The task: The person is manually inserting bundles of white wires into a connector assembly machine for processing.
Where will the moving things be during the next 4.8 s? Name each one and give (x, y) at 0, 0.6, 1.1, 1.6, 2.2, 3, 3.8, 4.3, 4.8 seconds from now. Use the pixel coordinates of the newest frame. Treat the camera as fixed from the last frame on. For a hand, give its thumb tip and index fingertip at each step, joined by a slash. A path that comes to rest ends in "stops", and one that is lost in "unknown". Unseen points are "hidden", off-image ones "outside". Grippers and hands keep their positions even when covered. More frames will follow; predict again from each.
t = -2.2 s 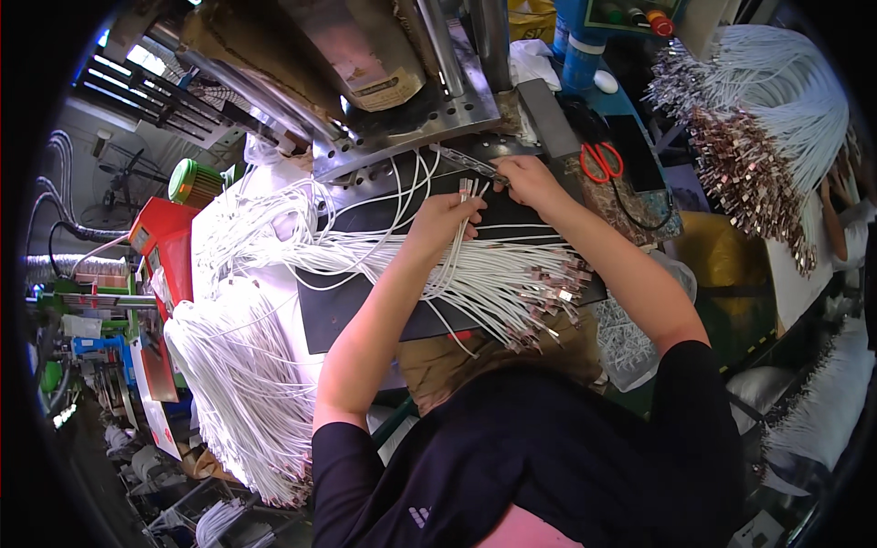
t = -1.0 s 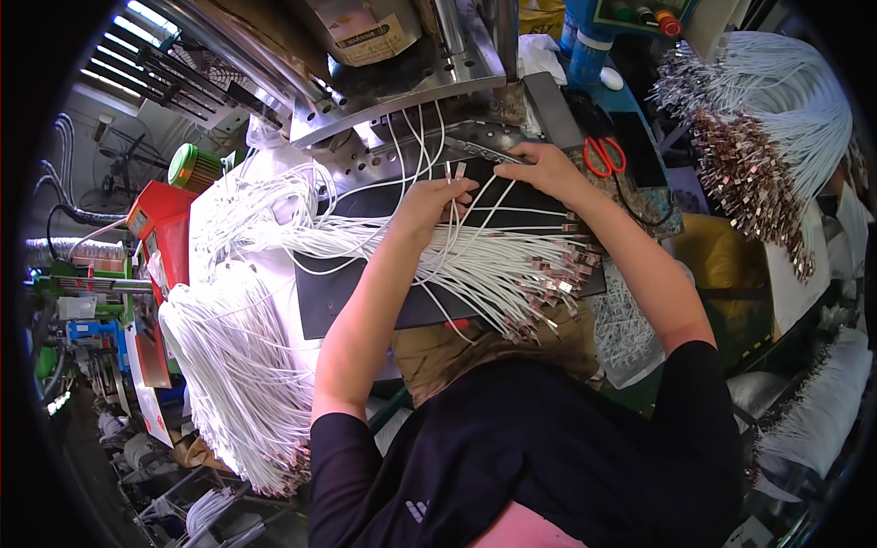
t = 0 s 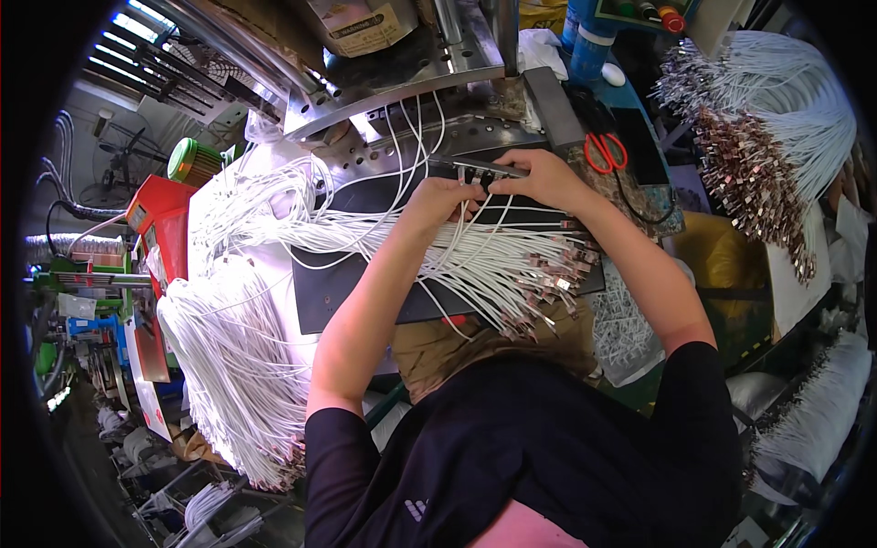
metal connector jig bar: (482, 166) (487, 167) (468, 178) (468, 178) (468, 178) (407, 106) hidden hidden hidden
metal connector jig bar: hidden hidden hidden hidden (415, 135) hidden hidden hidden (451, 145)
small bunch of white cables: (466, 219) (461, 221) (465, 235) (465, 235) (465, 235) (413, 158) (401, 161) (416, 176) (406, 163)
small bunch of white cables: (414, 144) (414, 144) (414, 144) (398, 138) (250, 213) hidden hidden hidden hidden
white plastic molding runner: hidden hidden hidden hidden (432, 143) (463, 165) stops
left hand: (480, 189)/(480, 200) (467, 176)/(472, 199) (427, 134)/(381, 127) (420, 124)/(434, 140) (233, 209)/(242, 226) (445, 173)/(436, 165) (399, 115)/(396, 96) (409, 107)/(402, 88) (399, 352)/(412, 372)
right hand: (497, 188)/(496, 174) (499, 188)/(497, 176) (476, 128)/(476, 111) (437, 53)/(458, 34) (457, 119)/(460, 101) (447, 84)/(455, 76) (419, 115)/(416, 90) (444, 113)/(446, 95) (652, 261)/(646, 275)

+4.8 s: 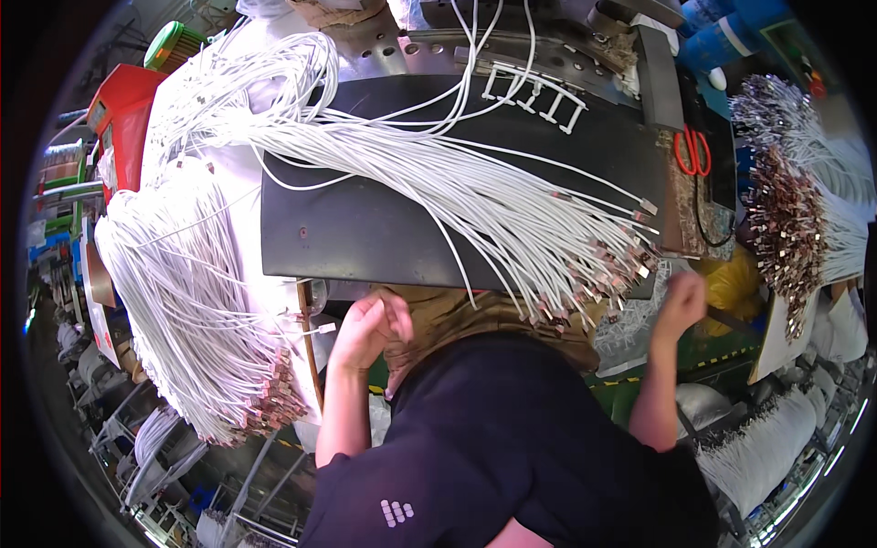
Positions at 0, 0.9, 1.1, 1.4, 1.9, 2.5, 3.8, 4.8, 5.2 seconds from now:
small bunch of white cables: hidden hidden hidden hidden hidden hidden hidden (449, 83) (521, 121)
white plastic molding runner: (533, 96) (533, 96) (533, 96) (533, 96) (631, 144) hidden hidden hidden hidden
left hand: (392, 315)/(405, 340) (370, 272)/(382, 276) (406, 284)/(417, 295) outside/(195, 530) outside/(135, 524) (176, 547)/(142, 526) unknown
right hand: (687, 274)/(675, 284) (598, 308)/(607, 294) (601, 297)/(607, 291) (695, 228)/(675, 232) (667, 128)/(657, 131) (671, 291)/(662, 290) (472, 100)/(427, 57) (555, 148)/(542, 107) (569, 166)/(556, 127)

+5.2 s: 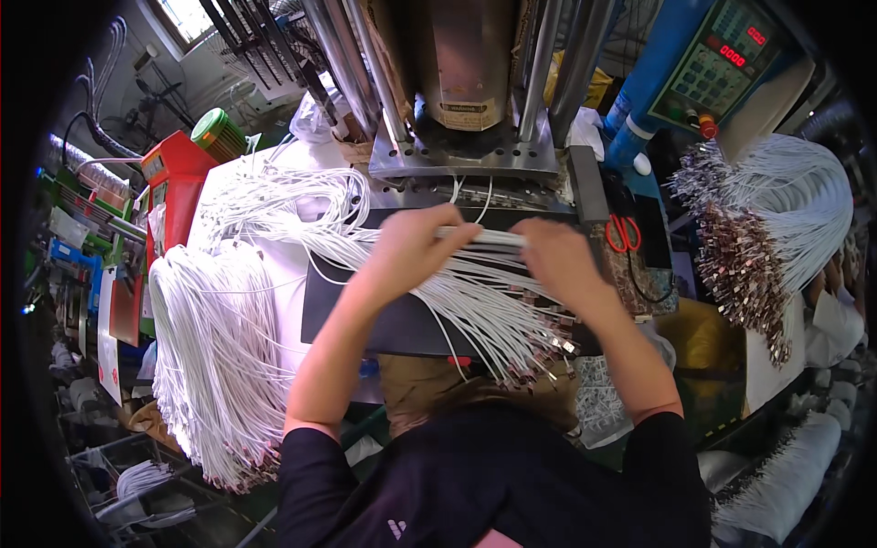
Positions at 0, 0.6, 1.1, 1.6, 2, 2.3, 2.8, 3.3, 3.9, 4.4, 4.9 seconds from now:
metal connector jig bar: (486, 196) (486, 196) (486, 196) (495, 201) (503, 210) (501, 212) (507, 222) (514, 227) (523, 223) (522, 220) (523, 227)
small bunch of white cables: (480, 237) (507, 239) (495, 291) (477, 252) (478, 263) (487, 268) (482, 274) (487, 274) stops
left hand: (464, 236)/(451, 240) (500, 235)/(487, 231) (514, 299)/(524, 311) (486, 220)/(495, 219) (498, 240)/(501, 245) (513, 243)/(512, 255) (507, 253)/(501, 262) (511, 252)/(509, 262) (508, 244)/(507, 255) (493, 232)/(493, 245) (495, 230)/(494, 245)
right hand: (519, 265)/(507, 238) (535, 255)/(523, 234) (524, 255)/(512, 233) (520, 243)/(511, 221) (517, 226)/(511, 210) (529, 221)/(515, 224) (525, 237)/(518, 228) (516, 245)/(515, 227) (527, 244)/(527, 233) (529, 246)/(532, 233) (531, 250)/(532, 237)

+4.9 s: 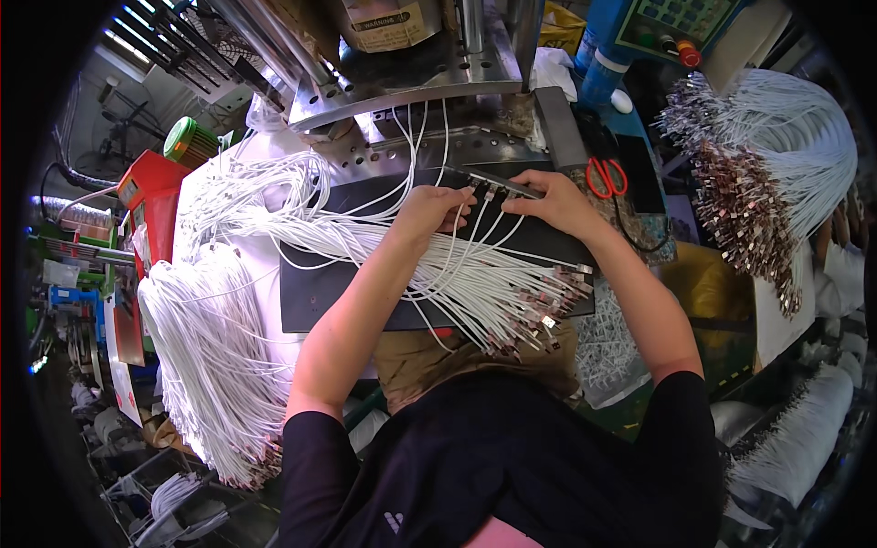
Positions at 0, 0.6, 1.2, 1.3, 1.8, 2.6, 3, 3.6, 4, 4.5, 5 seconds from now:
metal connector jig bar: hidden hidden (421, 116) (410, 139) (422, 141) stops
metal connector jig bar: (499, 182) (482, 201) (482, 201) (482, 201) (473, 192) hidden hidden hidden hidden hidden hidden
small bunch of white cables: (418, 148) (411, 129) (199, 179) (212, 219) hidden hidden hidden hidden hidden hidden hidden
small bunch of white cables: (469, 233) (474, 260) (474, 260) (474, 260) (470, 240) (438, 150) (428, 154) (422, 164) stops
white plastic molding runner: hidden hidden (431, 123) (428, 149) (473, 176) stops
left hand: (468, 188)/(470, 204) (442, 140)/(413, 118) (189, 171)/(206, 175) (196, 204)/(204, 218) (491, 256)/(483, 248) (444, 116)/(438, 120) (415, 122)/(409, 94) (404, 275)/(412, 286) (357, 334)/(367, 337) (355, 343)/(365, 345) (383, 349)/(395, 348)
right hand: (510, 206)/(511, 191) (462, 85)/(466, 64) (445, 98)/(455, 76) (451, 130)/(458, 110) (521, 205)/(517, 189) (462, 73)/(473, 62) (424, 123)/(433, 87) (589, 174)/(579, 160) (564, 352)/(568, 337) (558, 349)/(561, 322) (610, 309)/(606, 323)

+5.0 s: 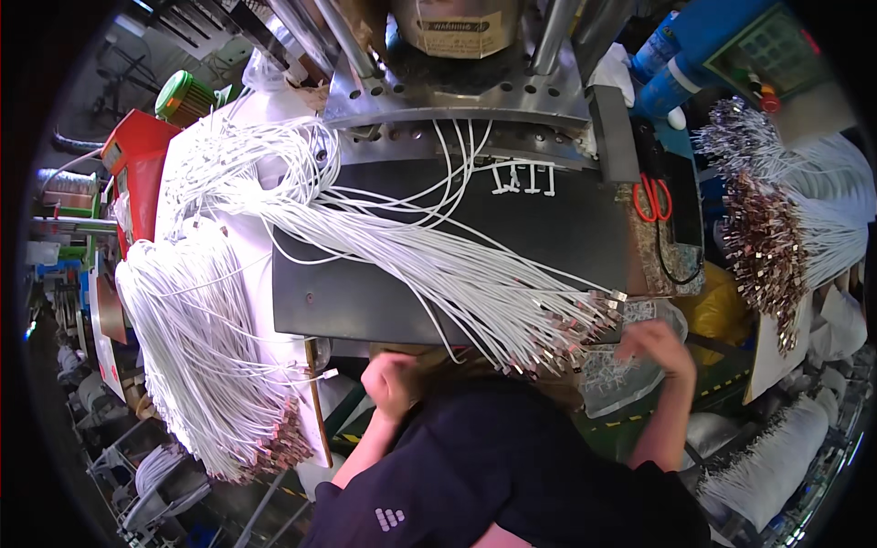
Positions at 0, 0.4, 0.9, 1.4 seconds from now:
white plastic molding runner: (521, 177) (508, 193) hidden hidden
handful of white cables: hidden hidden (453, 214) (502, 205)
left hand: (389, 354)/(400, 349) (517, 270)/(511, 228) (394, 212)/(386, 194) (477, 218)/(470, 216)
right hand: (628, 332)/(621, 344) (508, 214)/(507, 195) (651, 350)/(650, 346) (555, 238)/(543, 216)

